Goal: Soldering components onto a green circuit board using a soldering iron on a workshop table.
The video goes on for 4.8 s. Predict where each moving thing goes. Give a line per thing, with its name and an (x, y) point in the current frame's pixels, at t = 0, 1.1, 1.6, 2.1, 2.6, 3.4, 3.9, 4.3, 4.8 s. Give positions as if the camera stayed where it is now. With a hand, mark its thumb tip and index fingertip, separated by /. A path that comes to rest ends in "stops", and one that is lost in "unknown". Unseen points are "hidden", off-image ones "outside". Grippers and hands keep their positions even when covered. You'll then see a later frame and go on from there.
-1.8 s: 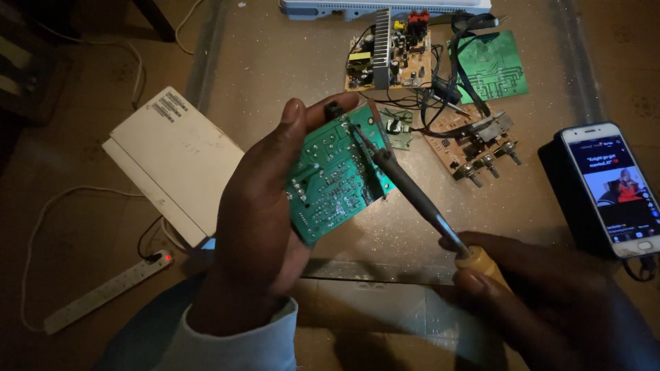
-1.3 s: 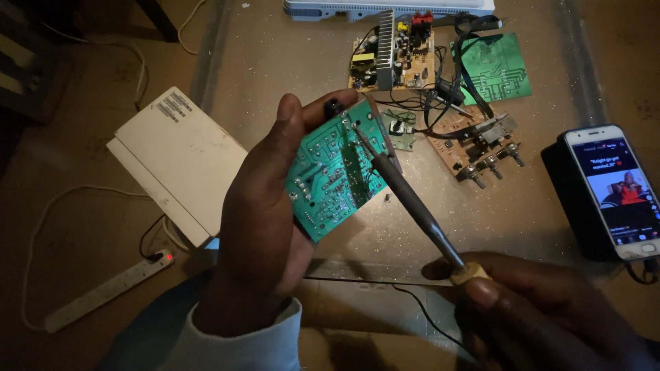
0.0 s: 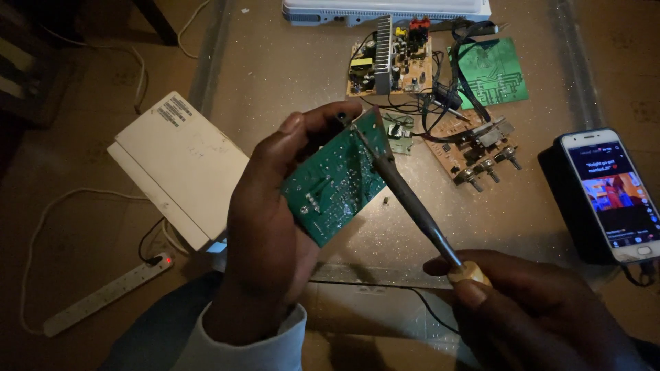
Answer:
soldering iron with wooden handle: (435, 237) (565, 189) (524, 197) (528, 204) (540, 199) (467, 176) (454, 184) (453, 184) (613, 179)
dark green circuit board: (336, 179) (442, 220) (468, 252) (478, 263) (485, 243) (449, 210) (441, 206) (441, 205) (464, 192)
small black component: (342, 117) hidden (463, 201) (451, 197) (439, 193) (410, 180) (404, 162) (396, 162) (420, 184)
left hand: (291, 124)/(352, 107) (426, 195)/(430, 160) (457, 217)/(462, 197) (455, 209)/(463, 192) (428, 195)/(434, 178) (395, 182)/(402, 170) (394, 184)/(396, 150) (384, 173)/(391, 153) (411, 194)/(409, 172)
right hand: (465, 291)/(427, 275) (470, 280)/(492, 205) (453, 318)/(455, 198) (469, 323)/(463, 205) (469, 300)/(463, 193) (424, 240)/(459, 168) (410, 241)/(451, 192) (410, 240)/(451, 194) (480, 221)/(488, 210)

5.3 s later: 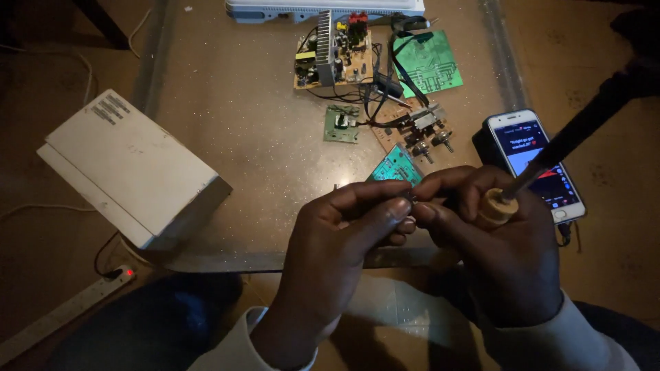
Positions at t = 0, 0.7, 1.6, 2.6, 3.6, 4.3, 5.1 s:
soldering iron with wooden handle: (536, 170) (529, 163) (517, 163) (508, 165) (532, 177) (510, 166) (440, 180)
small black component: (409, 197) (413, 196) (405, 197) (410, 200) (397, 190) (411, 196) (347, 158)
left hand: (403, 207)/(408, 186) (409, 213)/(411, 179) (399, 202)/(400, 195) (406, 210)/(415, 196) (388, 195)/(386, 184) (401, 208)/(407, 179) (345, 165)/(352, 141)
right hand: (420, 213)/(472, 223) (430, 201)/(471, 211) (418, 212)/(463, 220) (425, 204)/(461, 212) (424, 212)/(463, 226) (426, 203)/(463, 212) (404, 212)/(413, 236)

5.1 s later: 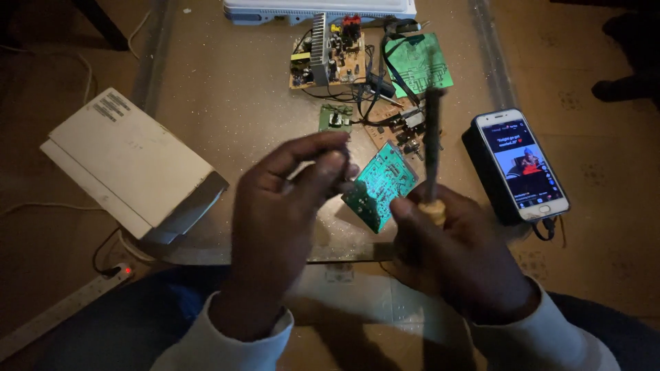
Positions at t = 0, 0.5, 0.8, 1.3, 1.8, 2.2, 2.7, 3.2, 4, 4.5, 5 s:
soldering iron with wooden handle: (431, 175) (376, 198) (371, 202) (372, 210) (369, 215) (367, 216) (370, 210) (363, 204) stops
small black component: (341, 154) (263, 109) (274, 115) (284, 116) (287, 118) (288, 121) (282, 118) (277, 125) (257, 114) (262, 115) (262, 117)
left hand: (339, 160)/(346, 137) (257, 120)/(256, 92) (262, 123)/(271, 94) (273, 129)/(282, 100) (277, 129)/(286, 104) (279, 131)/(289, 104) (267, 125)/(281, 107) (262, 125)/(274, 107) (241, 113)/(248, 112) (248, 116)/(250, 116) (249, 118)/(249, 115)
right hand: (396, 207)/(405, 229) (374, 232)/(376, 245) (373, 236)/(369, 242) (370, 239)/(392, 277) (370, 242)/(389, 280) (370, 242)/(367, 279) (370, 238)/(386, 276) (376, 241)/(343, 223) (371, 245)/(372, 215) stops

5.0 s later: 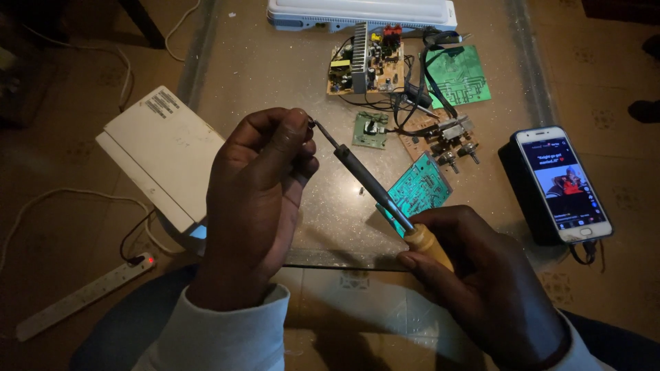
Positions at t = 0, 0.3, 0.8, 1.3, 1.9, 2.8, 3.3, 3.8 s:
soldering iron with wooden handle: (399, 215) (399, 215) (401, 214) (412, 208) (409, 206) (403, 212) (412, 209) (460, 176)
small black component: (309, 123) (308, 123) (305, 121) (312, 122) (313, 121) (307, 118) (307, 117) (319, 175)
left hand: (298, 124)/(296, 121) (297, 122)/(296, 123) (292, 121)/(293, 121) (304, 135)/(307, 110) (302, 129)/(306, 104) (290, 122)/(293, 112) (292, 121)/(295, 116) (314, 178)/(330, 167)
right hand: (408, 258)/(411, 229) (408, 259)/(411, 229) (409, 260)/(413, 227) (417, 252)/(414, 235) (424, 248)/(420, 226) (417, 254)/(423, 226) (423, 250)/(431, 220) (461, 214)/(470, 206)

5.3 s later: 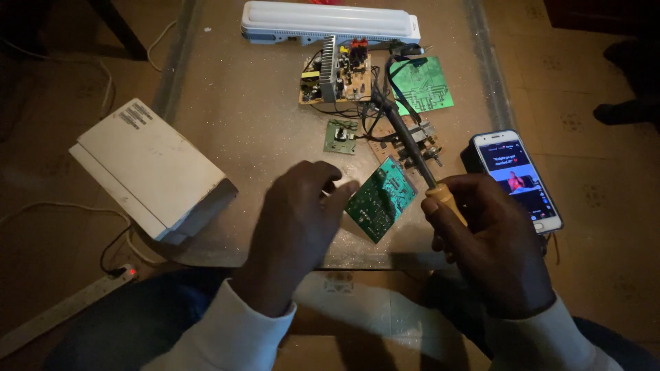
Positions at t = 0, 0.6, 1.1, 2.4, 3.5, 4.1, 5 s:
soldering iron with wooden handle: (426, 173) (432, 175) (430, 168) (424, 176) (407, 104) (417, 102) (402, 108)
left hand: (353, 187)/(341, 188) (354, 199)/(360, 189) (334, 136)/(340, 120) (331, 123)/(338, 126) (348, 144)/(346, 129) (357, 167)/(354, 127) (346, 155)/(354, 139)
right hand: (427, 207)/(434, 198) (422, 208)/(435, 196) (424, 206)/(437, 194) (418, 215)/(429, 202) (359, 132)/(382, 133) (370, 136)/(389, 127) (365, 152)/(378, 137)

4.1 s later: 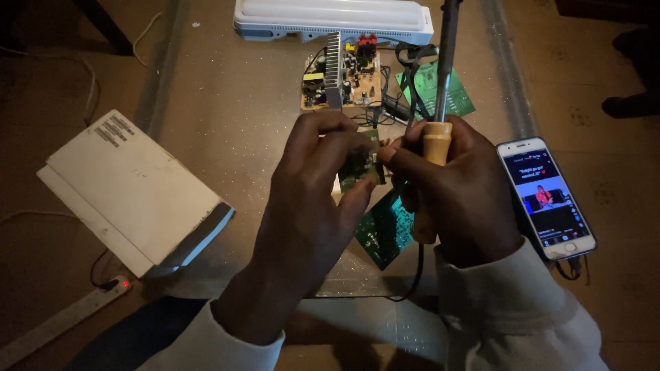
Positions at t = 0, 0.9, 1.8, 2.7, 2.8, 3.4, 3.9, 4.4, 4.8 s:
soldering iron with wooden handle: (439, 113) (423, 121) (436, 119) (451, 123) (450, 123) (444, 129) (455, 127) stops
small green board with potentiometer: (361, 159) (355, 166) (356, 162) (357, 153) (357, 152) (355, 159) (370, 146) (368, 142) (367, 147)
left hand: (371, 188)/(369, 146) (359, 176)/(369, 158) (360, 168)/(366, 152) (364, 166)/(355, 113) (366, 167)/(353, 109) (365, 171)/(357, 115) (359, 162)/(350, 110) (342, 145)/(355, 113) (337, 145)/(360, 115)
right hand: (384, 151)/(406, 141) (379, 171)/(394, 153) (384, 160)/(399, 148) (396, 149)/(411, 150) (399, 149)/(412, 149) (395, 148)/(409, 150) (409, 143)/(423, 143) (403, 142)/(417, 146) (402, 143)/(417, 142)

